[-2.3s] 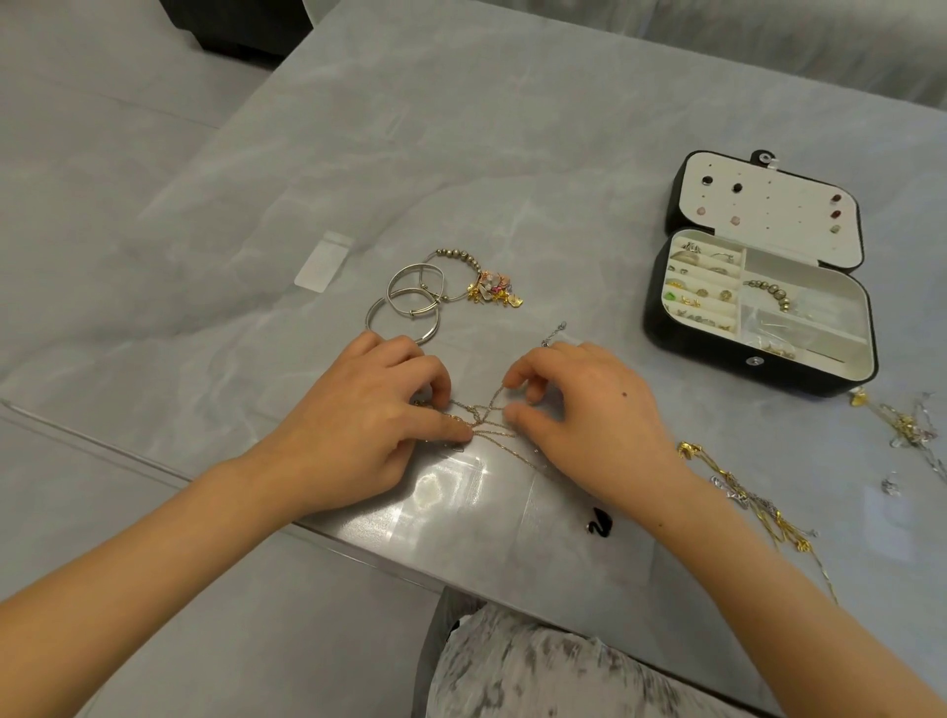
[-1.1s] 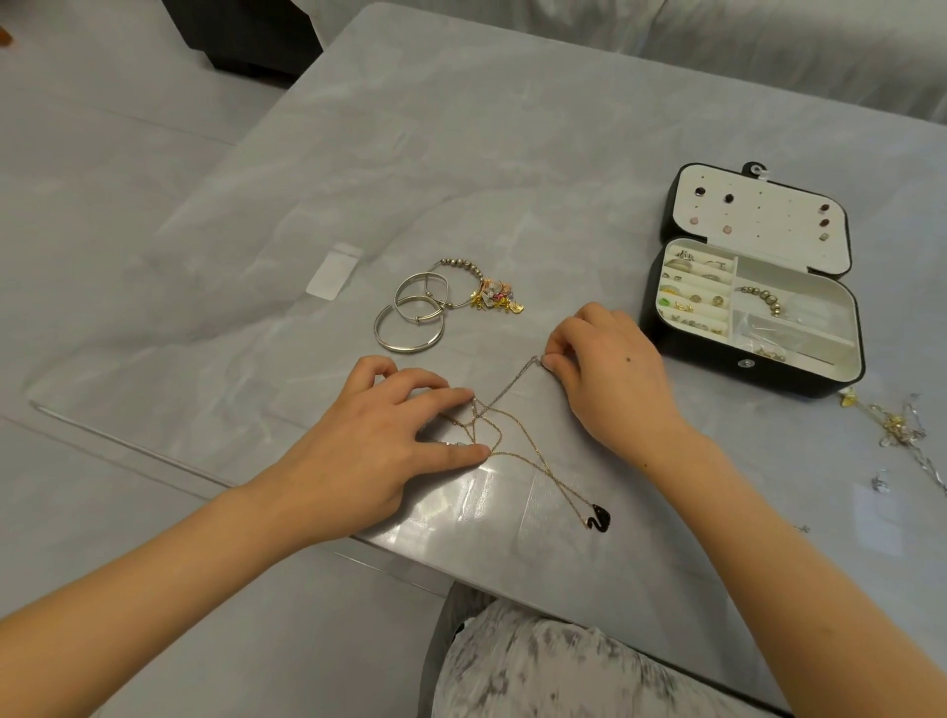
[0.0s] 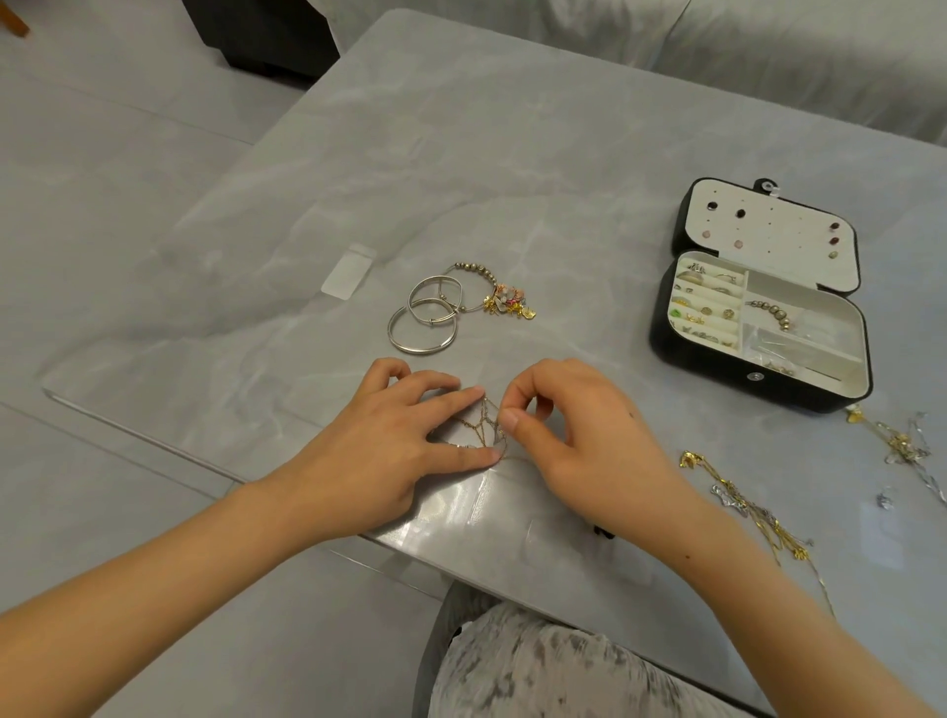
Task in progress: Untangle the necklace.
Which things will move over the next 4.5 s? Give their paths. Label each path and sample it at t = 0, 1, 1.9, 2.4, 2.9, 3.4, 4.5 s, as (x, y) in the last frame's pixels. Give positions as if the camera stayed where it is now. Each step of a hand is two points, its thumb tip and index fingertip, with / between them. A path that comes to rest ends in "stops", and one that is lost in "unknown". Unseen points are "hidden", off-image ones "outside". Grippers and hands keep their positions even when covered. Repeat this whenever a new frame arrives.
gold necklace with black swan pendant: (485, 438) (510, 444) (507, 441) (507, 439) (498, 438) (496, 440) (490, 436)
thin silver chain necklace: (490, 413) (492, 432) (496, 434) (492, 436) (489, 438) (487, 439) (481, 439)
left hand: (427, 438)/(492, 443) (435, 425)/(490, 436) (456, 407)/(484, 433) (452, 420)/(475, 436) (452, 417)/(475, 436) (443, 419)/(473, 434) (439, 422)/(474, 438)
right hand: (498, 409)/(500, 417) (533, 404)/(529, 415) (512, 404)/(514, 403) (524, 419)/(518, 420) (506, 421)/(516, 411) (509, 423)/(511, 412) (495, 421)/(513, 414)

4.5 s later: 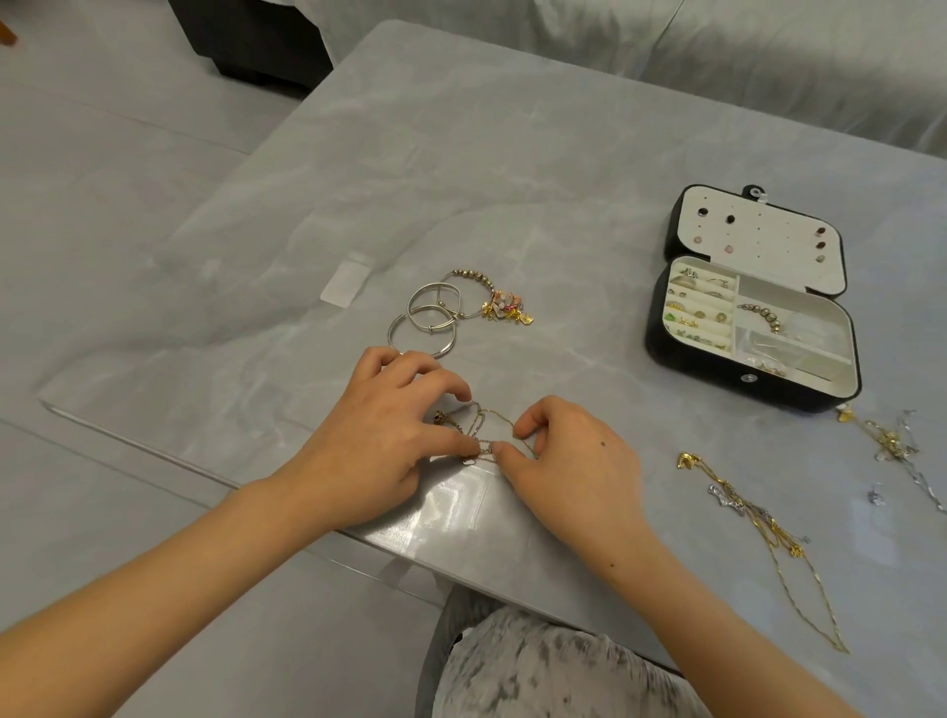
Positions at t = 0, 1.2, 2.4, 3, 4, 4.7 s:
gold necklace with black swan pendant: (491, 441) (499, 441) (514, 435) (521, 442) (536, 471) (549, 477)
thin silver chain necklace: (482, 444) (481, 419) (514, 429) (521, 427) (512, 412) (535, 392)
left hand: (441, 428)/(475, 444) (457, 424)/(500, 436) (450, 427)/(515, 396) (446, 432)/(521, 414) (475, 429)/(499, 446) (468, 437)/(510, 447)
right hand: (496, 426)/(514, 419) (529, 425)/(522, 423) (531, 415)/(526, 420) (532, 413)/(525, 422) (547, 357)/(544, 361) (607, 345)/(608, 351)

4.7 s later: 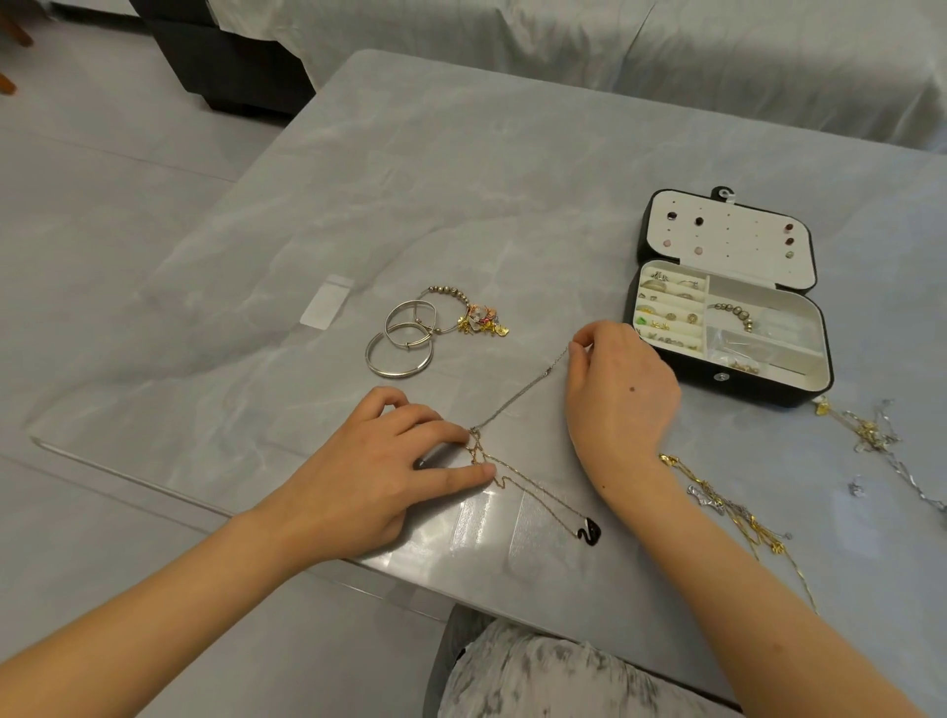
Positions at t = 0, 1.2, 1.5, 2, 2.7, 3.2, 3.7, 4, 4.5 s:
gold necklace with black swan pendant: (525, 486) (472, 469) (466, 465) (471, 469) (475, 470) (496, 475) (513, 477) (510, 475) (531, 477)
thin silver chain necklace: (511, 401) (488, 408) (467, 421) (463, 437) (471, 438) (472, 430) (514, 396) (523, 388) (541, 376)
left hand: (443, 450)/(488, 458) (381, 456)/(434, 451) (410, 444)/(451, 442) (404, 450)/(446, 454) (412, 436)/(445, 456) (421, 429)/(450, 445) (460, 424)/(488, 444) (474, 408)/(504, 419) (538, 371)/(530, 363)
right hand: (581, 351)/(582, 357) (499, 459)/(514, 462) (470, 418)/(477, 422) (491, 386)/(489, 394) (506, 409)/(498, 418) (522, 405)/(492, 412) (573, 421)/(557, 417) (544, 390)/(558, 381) (563, 358)/(563, 368)

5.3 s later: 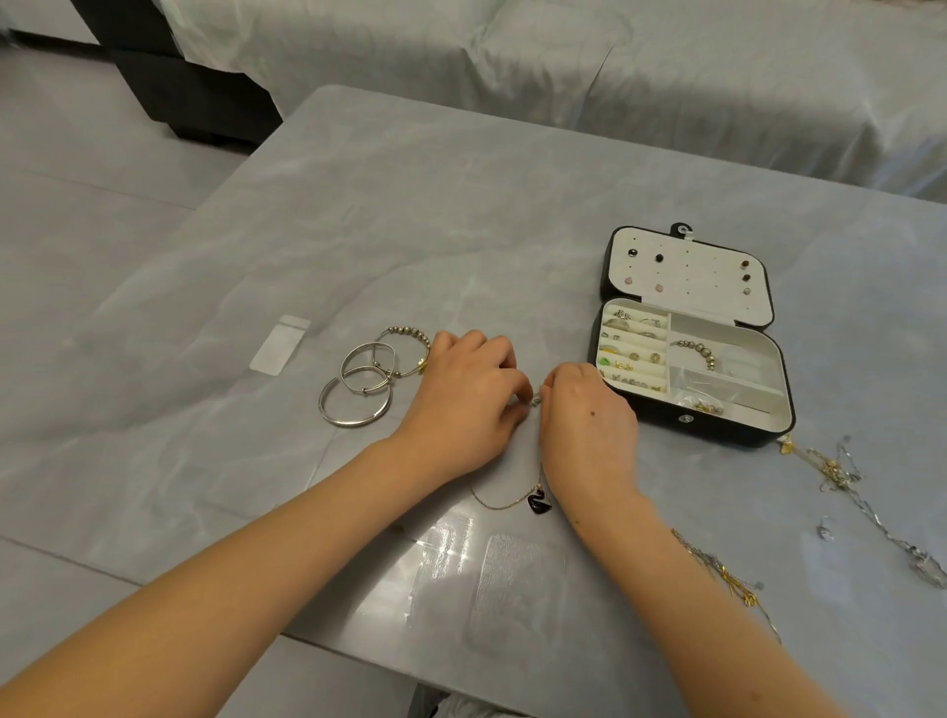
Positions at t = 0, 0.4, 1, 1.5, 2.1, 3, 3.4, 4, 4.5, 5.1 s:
gold necklace with black swan pendant: (506, 505) (511, 503) (491, 472) (466, 461) (449, 450) (460, 507) (438, 494) (438, 489) (460, 499) (479, 515)
thin silver chain necklace: (534, 401) (544, 399) (485, 424) (453, 407) (416, 406) (412, 433) (410, 427) (412, 423) (412, 415) (420, 426)
left hand: (523, 414)/(519, 413) (546, 380)/(537, 376) (502, 355)/(503, 367) (412, 311)/(421, 325) (353, 306)/(358, 309) (366, 499)/(374, 497) (412, 455)/(410, 464) (409, 459)/(419, 450) (440, 441)/(432, 442) (434, 458)/(430, 458)
right hand: (563, 394)/(555, 389) (567, 394)/(560, 389) (538, 402)/(542, 405) (473, 449)/(492, 432) (454, 475)/(483, 453) (552, 564)/(542, 569) (434, 437)/(444, 432) (452, 436)/(452, 446) (457, 430)/(452, 441) (464, 440)/(457, 419)

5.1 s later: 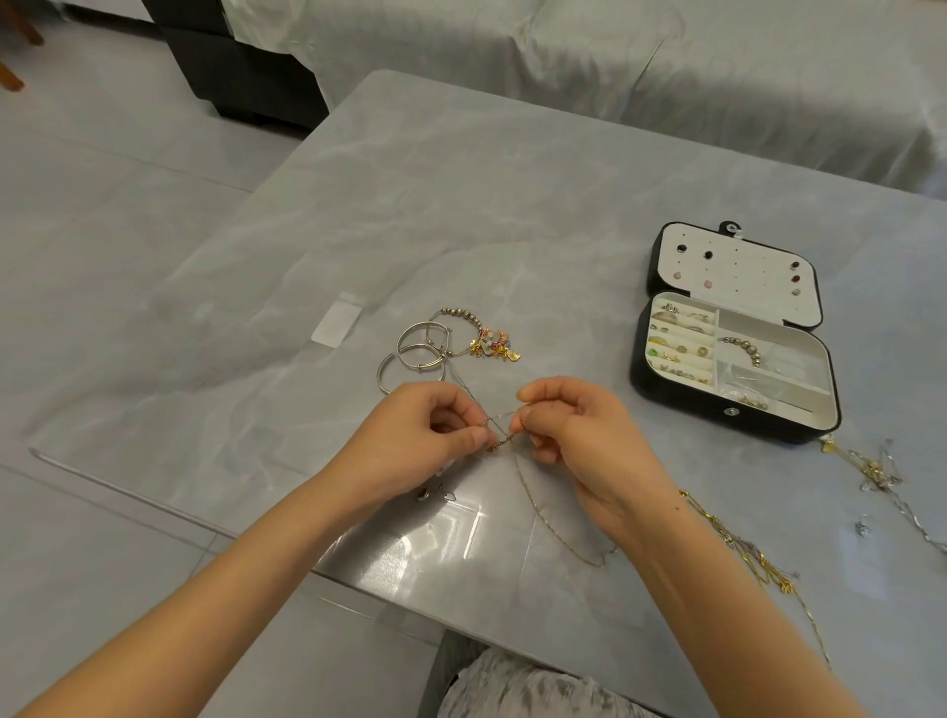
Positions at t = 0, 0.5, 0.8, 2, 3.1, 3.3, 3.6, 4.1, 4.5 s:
gold necklace with black swan pendant: (530, 489) (545, 490) (553, 497) (607, 473) (594, 492) (594, 484) (593, 476) (624, 492) (613, 495)
thin silver chain necklace: (476, 403) (481, 403) (492, 404) (526, 405) (530, 422) (542, 434) (546, 416) (552, 401) (558, 379)
left hand: (487, 434)/(485, 433) (497, 422)/(487, 429) (489, 406)/(497, 421) (486, 379)/(481, 399) (535, 347)/(534, 366) (540, 346)/(538, 364) (538, 355)/(539, 374) (569, 367)/(560, 392) (538, 368)/(528, 388)
right hand: (517, 419)/(513, 398) (522, 417)/(510, 402) (524, 409)/(515, 418) (560, 378)/(559, 401) (564, 416)/(575, 473) (552, 440)/(581, 475) (545, 452)/(557, 420) (532, 421)/(511, 404) (565, 392)/(554, 401)

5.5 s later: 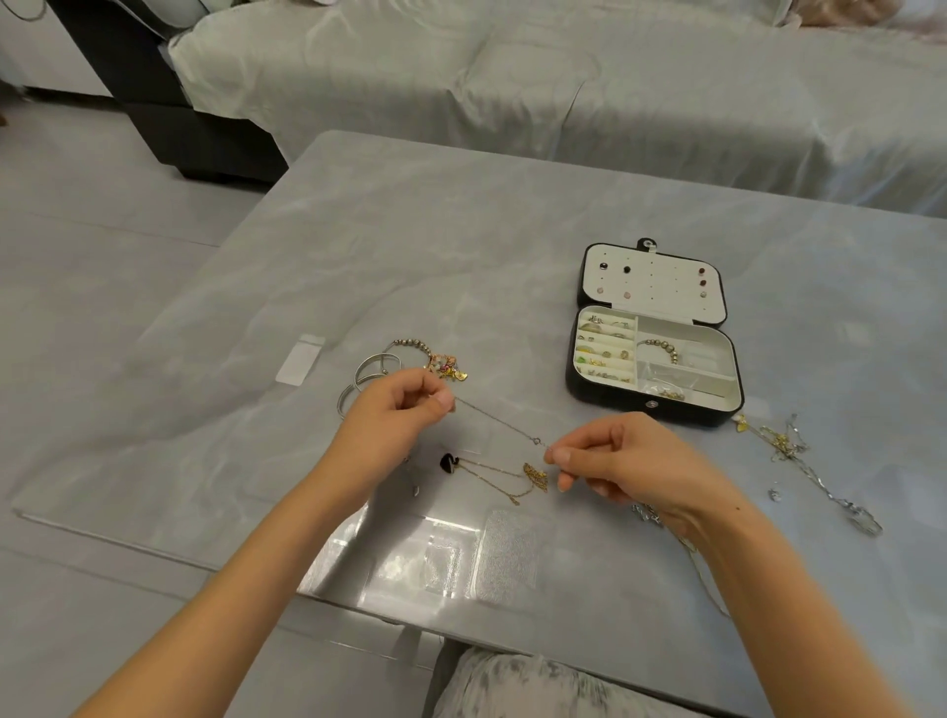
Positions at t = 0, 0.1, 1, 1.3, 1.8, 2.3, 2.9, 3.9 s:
thin silver chain necklace: (485, 415) (477, 421) (401, 431) (400, 432) (399, 431) (399, 431) (499, 415) (447, 394)
left hand: (454, 389)/(453, 406) (440, 399)/(439, 418) (509, 445)/(505, 450) (510, 443)/(513, 449) (511, 444)/(514, 449) (513, 438)/(513, 444) (502, 409)/(508, 415) (391, 417)/(382, 435)
right hand: (547, 455)/(542, 461) (548, 462)/(537, 461) (524, 459)/(516, 434) (520, 450)/(517, 436) (521, 446)/(519, 453) (520, 450)/(523, 457) (513, 413)/(506, 393) (543, 373)/(545, 337)

